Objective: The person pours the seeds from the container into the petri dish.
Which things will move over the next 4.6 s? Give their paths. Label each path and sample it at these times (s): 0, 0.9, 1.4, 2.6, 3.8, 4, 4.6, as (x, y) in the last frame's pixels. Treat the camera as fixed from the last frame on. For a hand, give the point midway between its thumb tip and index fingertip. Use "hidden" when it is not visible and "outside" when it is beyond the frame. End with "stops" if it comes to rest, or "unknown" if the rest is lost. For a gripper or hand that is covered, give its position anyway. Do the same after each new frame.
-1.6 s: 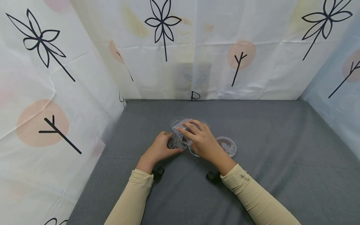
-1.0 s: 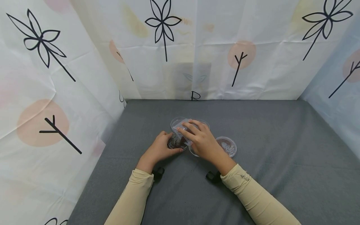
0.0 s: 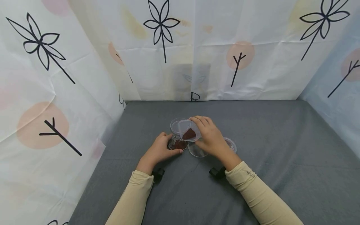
clear square seed container: (190, 130) (229, 120) (233, 123) stops
right hand: (192, 130) (231, 119) (236, 122) (235, 122) (213, 127) (206, 133) (199, 147)

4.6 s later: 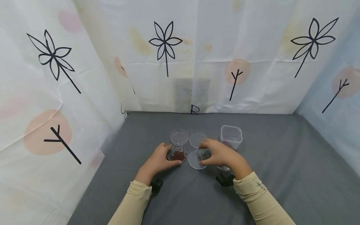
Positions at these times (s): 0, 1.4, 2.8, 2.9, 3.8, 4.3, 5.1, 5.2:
clear round petri dish lid: (198, 159) (198, 159) (199, 152) (200, 151) (196, 151) (196, 151) (193, 154) (192, 155)

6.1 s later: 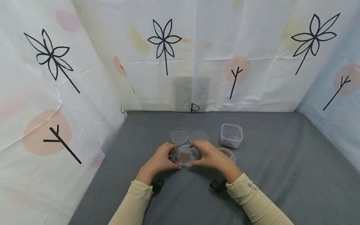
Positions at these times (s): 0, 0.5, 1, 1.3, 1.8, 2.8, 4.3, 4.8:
left hand: (179, 157) (179, 157) (179, 157) (179, 157) (179, 158) (181, 155) (177, 134) (176, 136)
right hand: (188, 157) (187, 158) (185, 160) (185, 161) (186, 161) (220, 132) (233, 129) (235, 131)

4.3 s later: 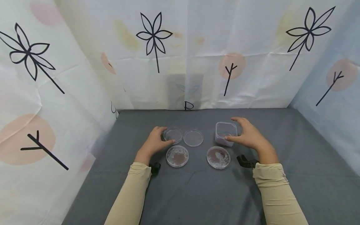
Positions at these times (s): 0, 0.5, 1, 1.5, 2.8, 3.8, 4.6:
clear square seed container: (226, 134) (226, 134) (226, 134) (224, 132) (193, 123) (186, 125) (183, 126)
right hand: (228, 128) (229, 130) (229, 131) (228, 130) (195, 123) (186, 125) (182, 127)

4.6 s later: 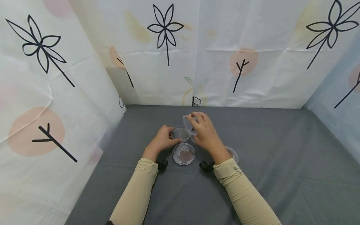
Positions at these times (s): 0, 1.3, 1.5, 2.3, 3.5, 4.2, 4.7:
clear square seed container: (192, 124) (191, 123) (191, 123) (190, 124) (192, 124) (224, 118) (233, 125)
right hand: (191, 124) (188, 125) (188, 125) (187, 125) (194, 123) (228, 116) (237, 123)

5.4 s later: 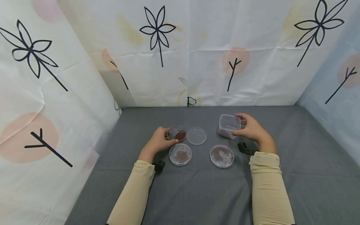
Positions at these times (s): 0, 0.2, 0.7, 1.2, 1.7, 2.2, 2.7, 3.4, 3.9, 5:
right hand: (234, 124) (234, 124) (232, 122) (224, 118) (218, 121) (209, 128) (200, 129) (199, 136) unknown

